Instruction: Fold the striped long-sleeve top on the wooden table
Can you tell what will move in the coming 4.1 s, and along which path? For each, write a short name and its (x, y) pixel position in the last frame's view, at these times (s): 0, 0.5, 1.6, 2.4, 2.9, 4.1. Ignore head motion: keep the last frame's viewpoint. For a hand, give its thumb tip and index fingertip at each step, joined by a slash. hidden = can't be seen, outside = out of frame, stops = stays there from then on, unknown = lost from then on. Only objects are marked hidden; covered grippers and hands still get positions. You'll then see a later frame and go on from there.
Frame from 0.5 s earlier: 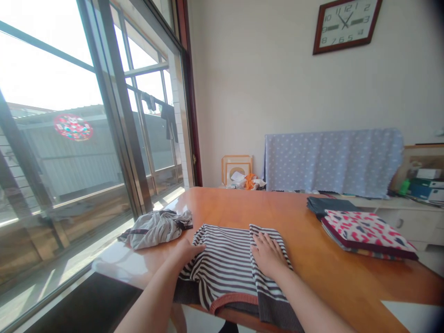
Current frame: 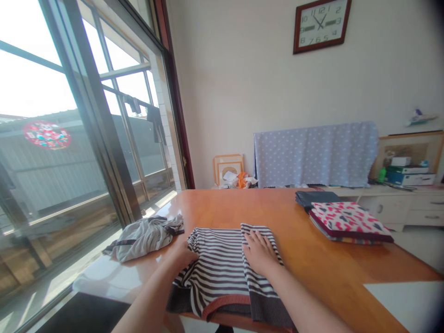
striped long-sleeve top: (224, 270) (238, 272) (242, 271) (243, 265) (243, 266) (246, 269)
left hand: (195, 257)/(192, 251) (223, 249)/(224, 236) (234, 246)/(239, 243) (238, 236)/(240, 231) (238, 239)/(241, 233) (234, 274)/(228, 254)

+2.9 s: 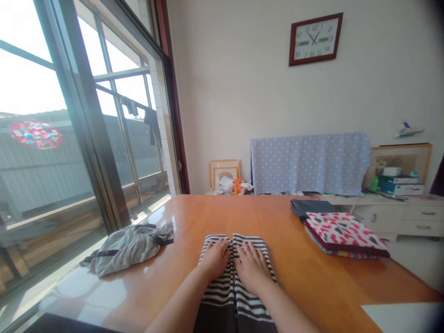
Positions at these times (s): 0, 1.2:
left hand: (229, 252)/(233, 244) (223, 294)/(218, 269)
right hand: (236, 259)/(237, 247) (243, 264)/(242, 254)

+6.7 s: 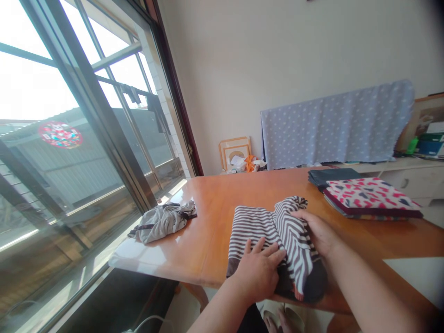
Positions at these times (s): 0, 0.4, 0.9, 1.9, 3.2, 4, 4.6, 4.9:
striped long-sleeve top: (277, 242) (255, 248) (255, 247) (262, 243) (267, 247) (261, 240) stops
left hand: (279, 274)/(290, 254) (275, 305)/(278, 294) (270, 311)/(274, 302) (251, 242)/(254, 253) (253, 233)/(254, 226) (252, 217)/(251, 210) (254, 220)/(247, 211) (252, 223)/(249, 214)

